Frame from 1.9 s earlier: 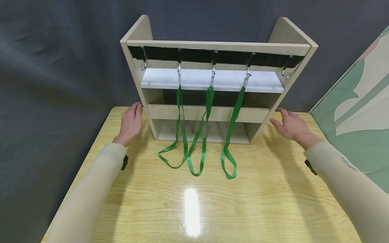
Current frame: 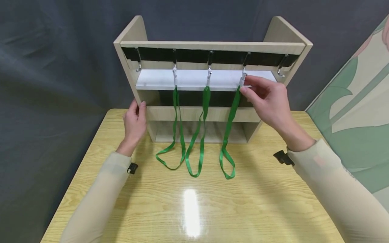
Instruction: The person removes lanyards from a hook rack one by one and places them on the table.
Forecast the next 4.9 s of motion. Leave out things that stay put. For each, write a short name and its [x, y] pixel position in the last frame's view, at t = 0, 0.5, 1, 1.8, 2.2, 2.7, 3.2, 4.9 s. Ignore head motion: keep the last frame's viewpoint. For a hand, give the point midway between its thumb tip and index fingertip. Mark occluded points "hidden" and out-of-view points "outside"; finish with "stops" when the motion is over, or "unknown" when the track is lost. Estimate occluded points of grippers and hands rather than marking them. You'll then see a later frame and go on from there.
green lanyard with white clip: [229, 126] [229, 127] [229, 126] [228, 126] [228, 127] [230, 127] [232, 127] [300, 129]
right hand: [247, 84] [247, 81] [246, 82] [245, 83] [245, 83] [248, 85] [251, 86] [341, 82]

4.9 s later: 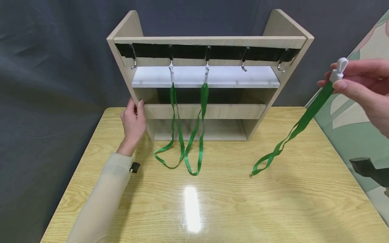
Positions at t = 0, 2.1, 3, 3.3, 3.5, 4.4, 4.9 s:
green lanyard with white clip: [300, 126] [306, 156] [276, 176] [274, 175] stops
right hand: [344, 77] [346, 116] [292, 162] [286, 160] [283, 163] [261, 137] [228, 100]

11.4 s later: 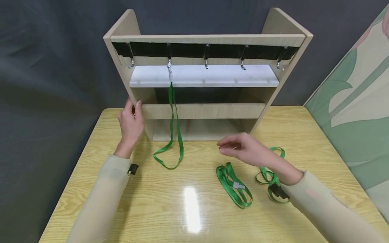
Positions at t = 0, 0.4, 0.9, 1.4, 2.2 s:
right hand: [224, 148] [197, 116] [177, 82] [170, 77] [166, 78]

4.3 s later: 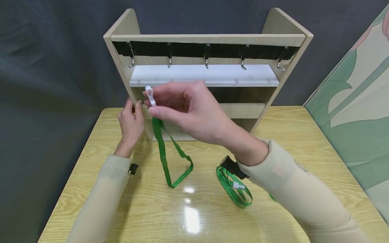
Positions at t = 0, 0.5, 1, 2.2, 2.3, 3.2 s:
green lanyard with white clip: hidden [166, 160] [172, 174] [179, 180] [179, 180] [179, 185]

